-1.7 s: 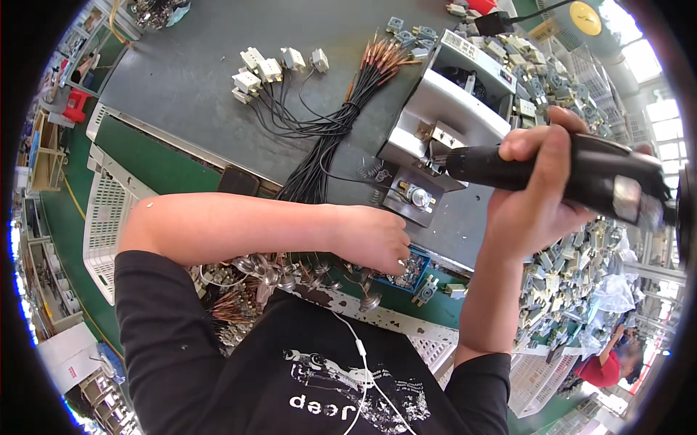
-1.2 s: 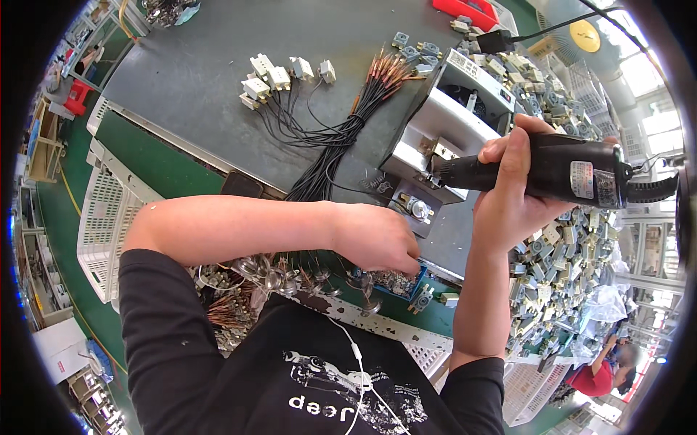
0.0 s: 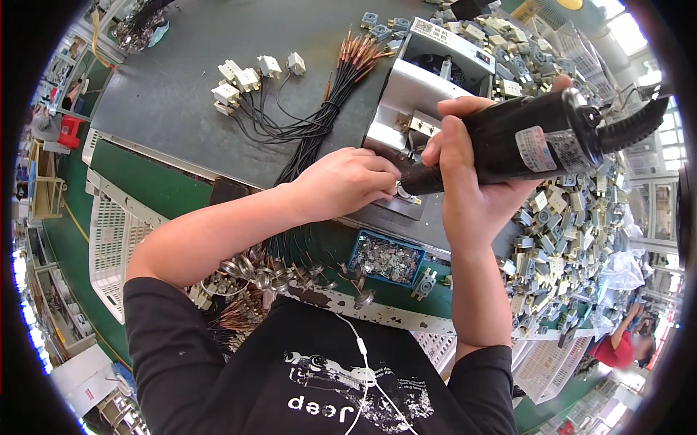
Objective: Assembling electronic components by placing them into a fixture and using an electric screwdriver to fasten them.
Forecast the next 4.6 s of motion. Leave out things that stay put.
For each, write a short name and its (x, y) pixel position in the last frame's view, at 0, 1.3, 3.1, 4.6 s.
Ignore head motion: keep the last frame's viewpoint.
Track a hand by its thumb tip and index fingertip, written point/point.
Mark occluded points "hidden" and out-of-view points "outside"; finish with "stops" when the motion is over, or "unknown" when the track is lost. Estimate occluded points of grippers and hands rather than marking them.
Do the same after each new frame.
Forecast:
black electric screwdriver: (506, 141) (489, 135) (548, 114) (548, 114)
grey and cream thermostat housing: (405, 191) hidden (292, 62) (292, 62)
grey and cream thermostat housing: hidden hidden (426, 228) (407, 190)
left hand: (384, 199)/(384, 192) (391, 202)/(392, 177) (345, 154)/(349, 141) (337, 148)/(343, 130)
right hand: (445, 118)/(560, 84) (426, 129)/(526, 67) (419, 234)/(418, 198) (322, 262)/(335, 251)

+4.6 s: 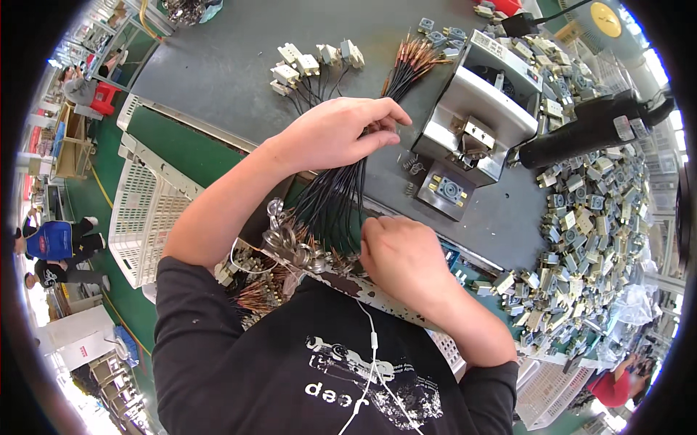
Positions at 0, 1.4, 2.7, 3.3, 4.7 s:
round metal capsule on black wire: (370, 261) (473, 256) (472, 227) (471, 251) (439, 245)
left hand: (394, 141)/(401, 125) (443, 199)/(446, 188) (421, 215)/(421, 205) (413, 218)/(416, 210) (414, 244)/(423, 222)
right hand: (361, 250)/(375, 240) (455, 243)/(462, 237) (466, 235)/(461, 212) (464, 234)/(467, 211) (450, 247)/(457, 211)

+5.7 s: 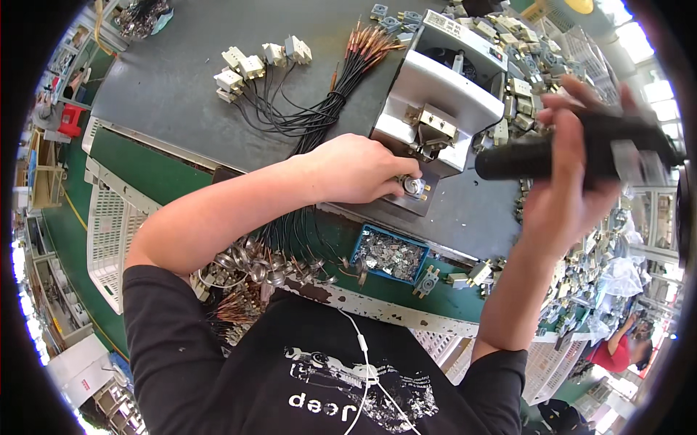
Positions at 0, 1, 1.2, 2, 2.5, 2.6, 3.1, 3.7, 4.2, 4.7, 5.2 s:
black electric screwdriver: (577, 152) (535, 118) (527, 97) (533, 170) (521, 163) (520, 165) (543, 193) (558, 173) (537, 136) (533, 101) (527, 100)
left hand: (396, 193)/(408, 175) (399, 194)/(413, 177) (399, 195)/(412, 180) (400, 194)/(411, 175) (399, 194)/(409, 176) (398, 194)/(406, 177) (392, 199)/(404, 185) (388, 259)/(396, 253) (391, 262)/(404, 254) (393, 256)/(406, 247) (392, 227)/(402, 223)
right hand: (563, 109)/(606, 79) (499, 59)/(611, 60) (483, 49)/(589, 30) (498, 127)/(601, 108) (482, 124)/(580, 92) (476, 127)/(579, 97) (509, 138)/(590, 94) (585, 123)/(620, 110) (522, 81)/(628, 101) (500, 51)/(599, 41) (494, 56)/(593, 37)

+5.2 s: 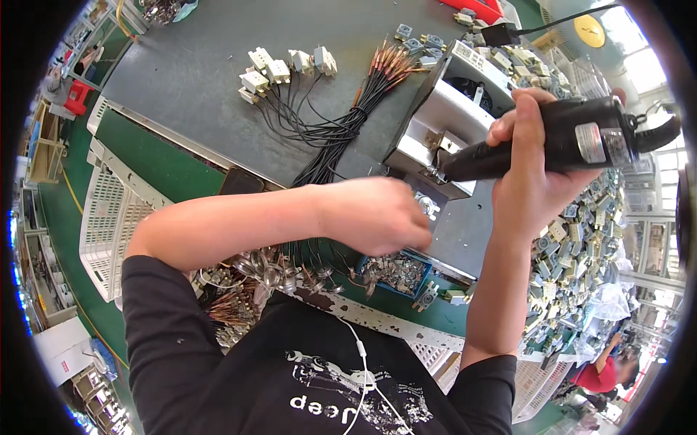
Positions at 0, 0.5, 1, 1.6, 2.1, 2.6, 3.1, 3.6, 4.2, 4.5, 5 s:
black electric screwdriver: (542, 140) (556, 213) (521, 174) (512, 150) (505, 161) (561, 210) (561, 162) stops
grey and cream thermostat housing: (428, 207) (425, 208) (424, 207) (424, 206) (426, 207) (433, 210) (434, 209) (306, 58) stops
grey and cream thermostat housing: hidden hidden hidden hidden hidden hidden hidden (524, 189) (468, 245) (466, 247) (424, 206)
left hand: (402, 243)/(412, 239) (405, 211)/(406, 203) (397, 208)/(403, 204) (405, 208)/(406, 193) (405, 211)/(402, 191) (413, 219)/(428, 201) (394, 199)/(418, 185) (373, 175)/(379, 159) (371, 185)/(373, 179) (367, 177)/(373, 170) (371, 176)/(380, 169)
right hand: (523, 101)/(607, 90) (555, 169)/(633, 158) (482, 141)/(580, 117) (470, 130)/(553, 82) (458, 137)/(557, 90) (559, 173)/(622, 145) (556, 186)/(561, 173) (518, 192)/(536, 172) (492, 257)/(487, 229) (474, 262)/(473, 235) (428, 226)/(434, 207)

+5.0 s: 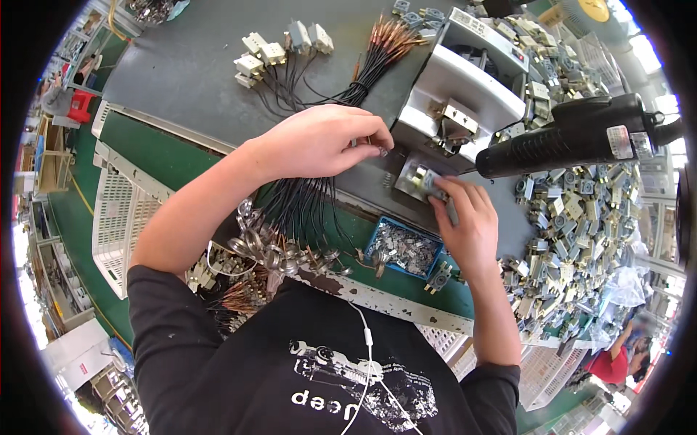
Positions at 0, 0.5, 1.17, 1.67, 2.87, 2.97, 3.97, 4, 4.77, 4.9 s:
round metal capsule on black wire: hidden hidden hidden (374, 263) (362, 274) (384, 275) (452, 236) (454, 235) (423, 254) (417, 257)
small wire coil spring: (383, 150) (386, 156) (406, 161) (361, 125) hidden hidden hidden hidden hidden hidden
left hand: (372, 153)/(381, 145) (376, 162)/(385, 151) (389, 171)/(402, 156) (355, 136)/(373, 123) (301, 212)/(316, 215) (303, 221)/(324, 222) (354, 170)/(361, 158) (354, 169)/(362, 159) (312, 206)/(324, 206) (318, 204)/(332, 202)
right hand: (436, 204)/(441, 183) (436, 196)/(435, 175) (417, 166)/(412, 161) (381, 218)/(384, 198) (337, 247)/(326, 242) (353, 248)/(344, 243) (426, 221)/(423, 202) (428, 220)/(425, 200) (373, 259)/(360, 232) (414, 253)/(401, 228)

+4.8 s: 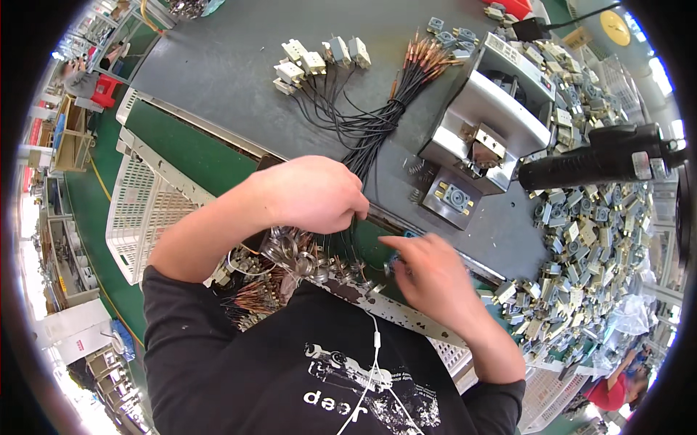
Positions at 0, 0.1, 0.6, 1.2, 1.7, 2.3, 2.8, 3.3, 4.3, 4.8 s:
black electric screwdriver: (595, 161) (595, 161) (595, 161) (595, 161) (595, 161) (595, 161) (595, 161) (595, 161) (595, 161) (607, 206)
round metal capsule on black wire: (446, 269) (440, 271) (454, 269) (453, 268) (453, 267) (480, 233) (495, 206) (460, 227) (464, 199) (455, 197)
left hand: (343, 214)/(354, 214) (349, 212)/(362, 211) (440, 197)/(451, 190) (444, 199)/(454, 192) (442, 209)/(452, 197) (410, 213)/(420, 204) (432, 221)/(441, 214) (426, 218)/(422, 209) (447, 207)/(466, 192) (441, 204)/(459, 192)
right hand: (396, 270)/(387, 243) (438, 267)/(428, 242) (430, 273)/(424, 260) (428, 274)/(419, 256) (428, 276)/(418, 256) (462, 241)/(475, 210) (494, 216)/(499, 193) (463, 230)/(454, 212) (620, 244)/(653, 225) (644, 168)/(664, 136)

